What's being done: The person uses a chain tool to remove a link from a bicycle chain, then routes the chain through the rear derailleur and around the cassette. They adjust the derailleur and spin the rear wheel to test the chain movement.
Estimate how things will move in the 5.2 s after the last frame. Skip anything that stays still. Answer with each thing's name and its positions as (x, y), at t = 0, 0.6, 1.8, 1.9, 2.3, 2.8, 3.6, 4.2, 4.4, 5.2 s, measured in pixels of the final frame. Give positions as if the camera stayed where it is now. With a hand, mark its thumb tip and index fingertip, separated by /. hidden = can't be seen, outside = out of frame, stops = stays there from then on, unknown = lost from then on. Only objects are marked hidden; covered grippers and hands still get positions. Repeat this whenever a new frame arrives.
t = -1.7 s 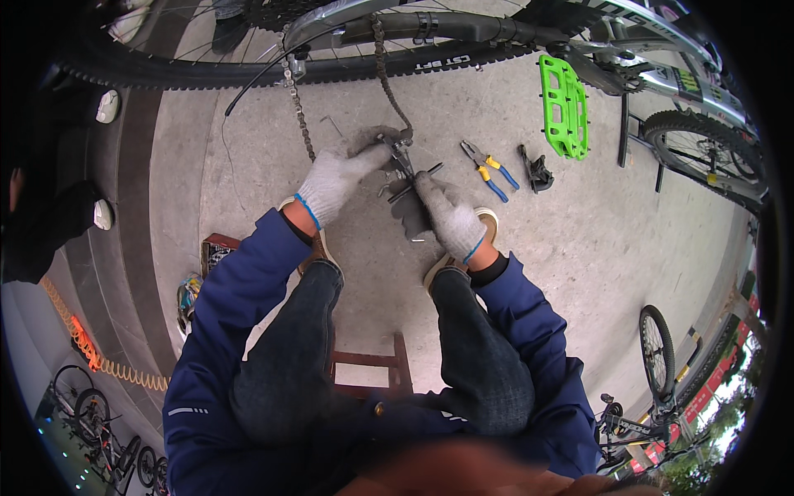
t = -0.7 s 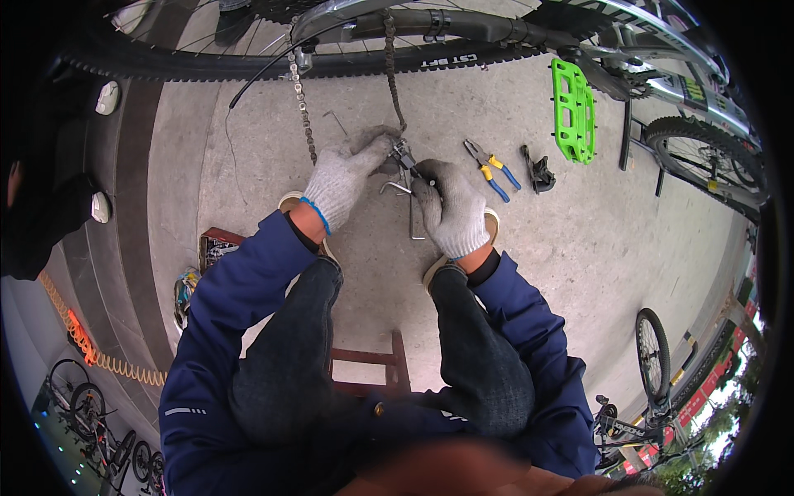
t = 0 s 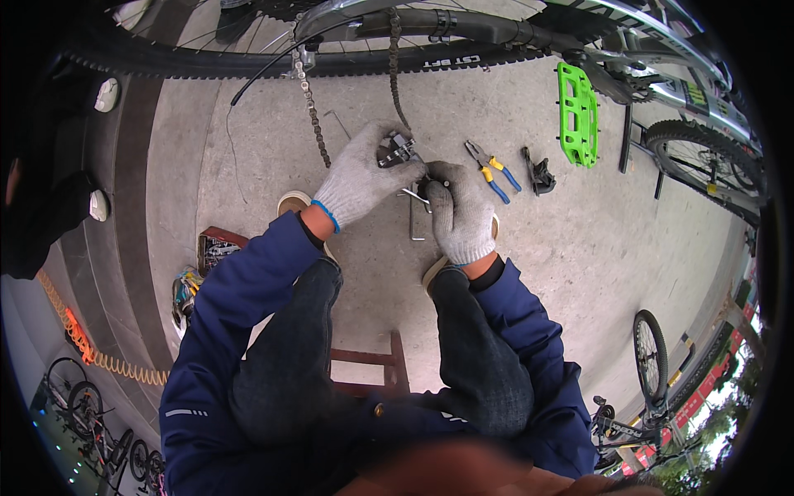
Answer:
left hand: (416, 168)/(403, 135) (417, 171)/(399, 137) (413, 174)/(395, 140) (411, 174)/(396, 138) (415, 180)/(400, 138) (406, 181)/(400, 135) (417, 178)/(402, 142) (393, 158)/(385, 137) stops
right hand: (431, 186)/(429, 172) (443, 170)/(415, 176) (429, 178)/(423, 170) (439, 170)/(417, 175) (435, 171)/(408, 190) (441, 179)/(407, 196) (439, 180)/(413, 196) (401, 227)/(401, 183) (403, 235)/(405, 187) (410, 231)/(413, 185)

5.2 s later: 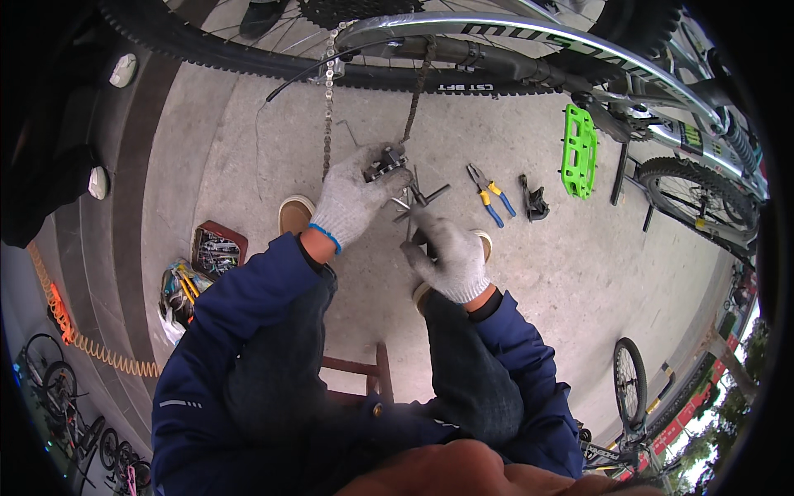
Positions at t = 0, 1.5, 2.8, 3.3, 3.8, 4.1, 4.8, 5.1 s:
black T-handle chain tool: (404, 174) (415, 195) (429, 195) (424, 174) stops
bicycle chain: (411, 120) (421, 135) (416, 133) (413, 124) stops
left hand: (403, 175)/(397, 156) (399, 196)/(397, 180) (424, 212)/(436, 171) (427, 188)/(423, 154) (417, 185)/(416, 150) stops
right hand: (411, 245)/(418, 202) (422, 217)/(414, 206) (444, 214)/(423, 203) (431, 243)/(434, 208) (428, 259)/(433, 210) (426, 260)/(433, 203) (427, 257)/(438, 200) (430, 258)/(432, 208)

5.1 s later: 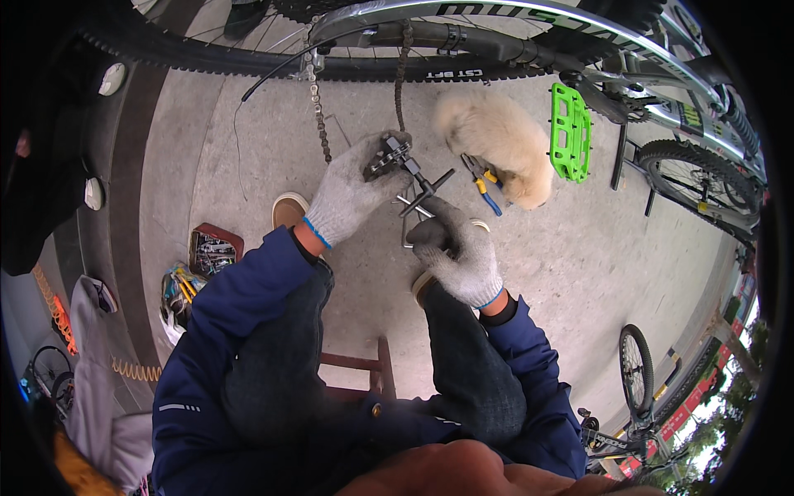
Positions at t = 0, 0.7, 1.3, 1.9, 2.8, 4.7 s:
right hand: (423, 251)/(424, 199) (425, 252)/(425, 198) (430, 203)/(435, 180) (423, 212)/(442, 173) (433, 199)/(431, 187) (424, 212)/(425, 182)

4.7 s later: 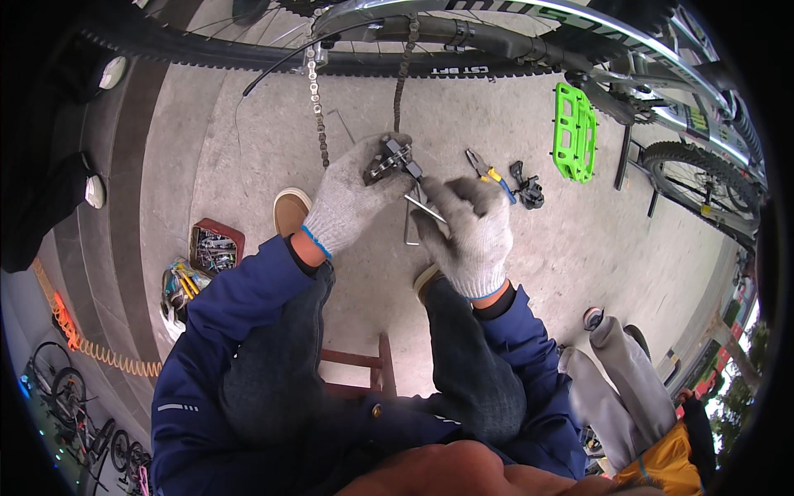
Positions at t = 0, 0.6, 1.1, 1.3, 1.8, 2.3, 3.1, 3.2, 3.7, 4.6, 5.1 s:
black T-handle chain tool: (409, 167) (408, 167) (408, 167) (409, 167) (409, 165) (408, 166) (406, 165) (405, 164) (411, 177) (400, 179) (402, 185)
bicycle chain: (397, 114) (397, 111) (396, 110) (397, 111) (398, 111) (397, 110) (397, 110) (397, 110) (398, 118) (395, 131) (421, 150)
left hand: (405, 182)/(405, 145) (408, 179)/(402, 141) (409, 177)/(403, 140) (409, 177)/(403, 140) (407, 176)/(402, 138) (407, 176)/(402, 139) (401, 171)/(397, 137) (400, 173)/(397, 137) (405, 180)/(402, 144) (387, 182)/(389, 171) (384, 188)/(388, 179)
right hand: (429, 210)/(430, 179) (423, 233)/(429, 192) (419, 236)/(431, 197) (414, 239)/(421, 199) (416, 234)/(431, 187) (419, 236)/(426, 188) (422, 229)/(433, 175) (416, 241)/(421, 185) (426, 189)/(402, 196) (398, 196)/(395, 202) (404, 196)/(394, 195)

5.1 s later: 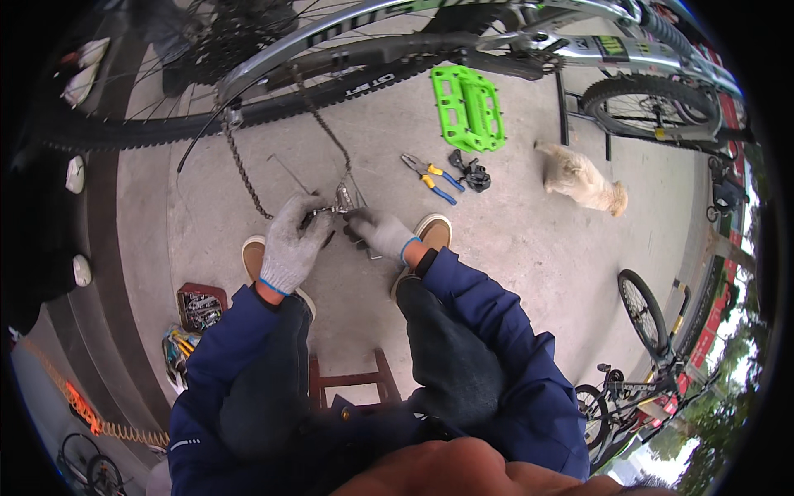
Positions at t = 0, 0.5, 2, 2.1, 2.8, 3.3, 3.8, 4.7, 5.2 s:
black T-handle chain tool: (345, 207) (343, 205) hidden hidden hidden (319, 238) stops
bicycle chain: (347, 171) (366, 167) (403, 187) (404, 189) (501, 71) (499, 107) (499, 121) (423, 54) (416, 50)
left hand: (324, 215)/(326, 207) (341, 242)/(346, 231) (331, 234)/(339, 214) (336, 233)/(345, 212) (335, 206)/(340, 182) (278, 155)/(273, 135) (297, 166)/(296, 149) (312, 179)/(314, 166) (317, 182)/(320, 172)
right hand: (352, 217)/(345, 217) (346, 187)/(333, 195) (477, 227)/(464, 214) (517, 250)/(492, 249) (622, 135)/(624, 103) (553, 112)/(559, 94) (591, 79)/(591, 73) (589, 55)/(589, 50) (576, 67)/(579, 63)

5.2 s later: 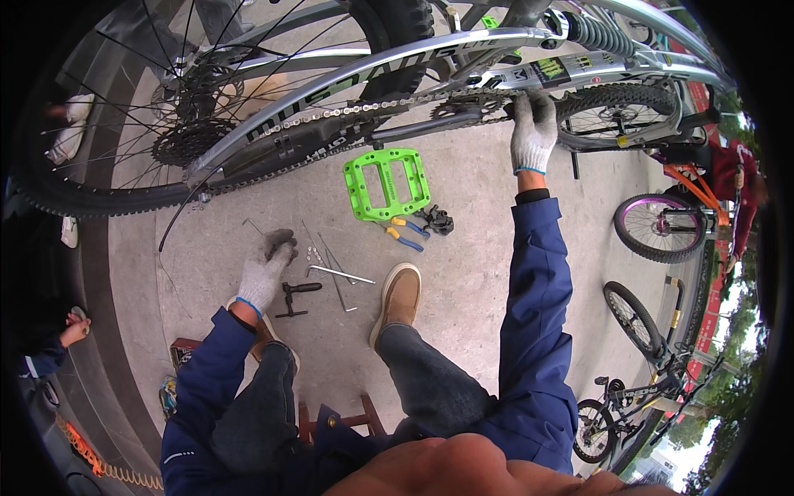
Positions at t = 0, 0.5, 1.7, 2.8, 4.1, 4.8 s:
bicycle chain: (366, 108) (369, 105) (341, 165) (337, 172) (297, 174) (301, 177)
left hand: (286, 246)/(289, 235) (289, 249)/(291, 238) (293, 266)/(297, 257) (298, 273)/(304, 267) (215, 210)/(196, 194) (235, 201)/(227, 194)
right hand: (520, 98)/(525, 93) (503, 108)/(510, 99) (480, 121)/(483, 113) (467, 125)/(465, 116) (299, 184)/(286, 195) (243, 201)/(239, 207)

